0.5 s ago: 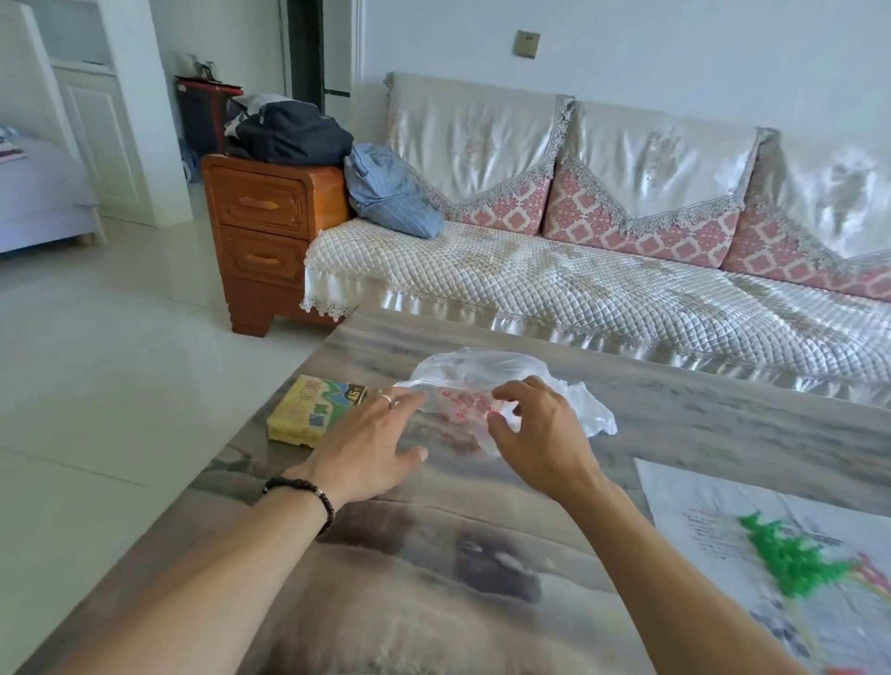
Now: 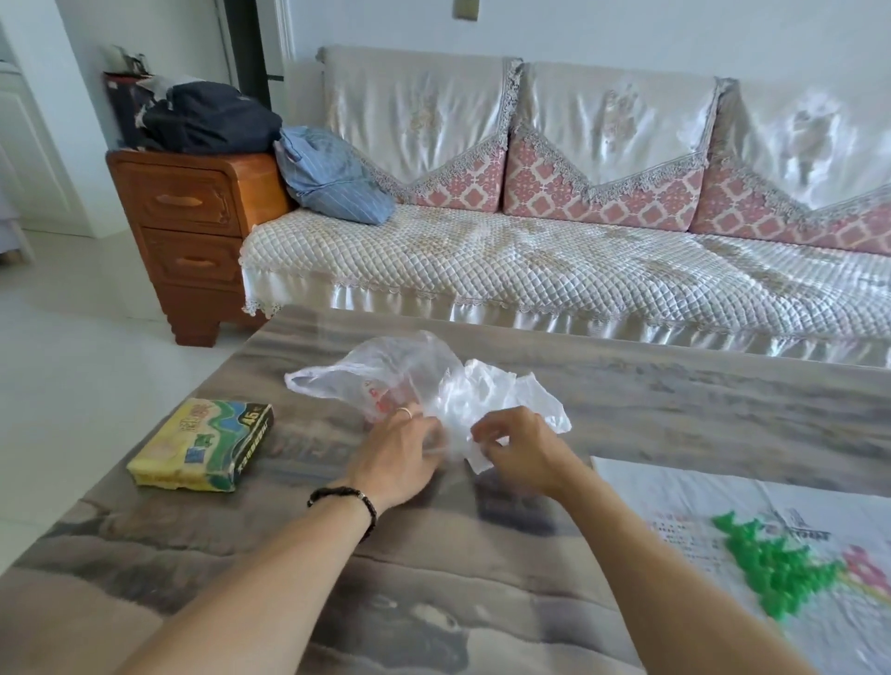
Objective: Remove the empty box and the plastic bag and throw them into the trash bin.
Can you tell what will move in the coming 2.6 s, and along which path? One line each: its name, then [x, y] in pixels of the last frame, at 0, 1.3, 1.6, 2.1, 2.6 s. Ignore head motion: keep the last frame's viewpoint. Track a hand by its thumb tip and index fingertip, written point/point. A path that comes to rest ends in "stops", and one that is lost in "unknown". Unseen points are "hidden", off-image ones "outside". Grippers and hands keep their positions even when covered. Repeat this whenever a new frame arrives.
translucent white plastic bag: [432, 390] [674, 519] outside hidden hidden
left hand: [445, 442]/[441, 433] [575, 517]/[593, 479] outside unknown
right hand: [490, 445]/[471, 435] [802, 555]/[804, 562] outside unknown

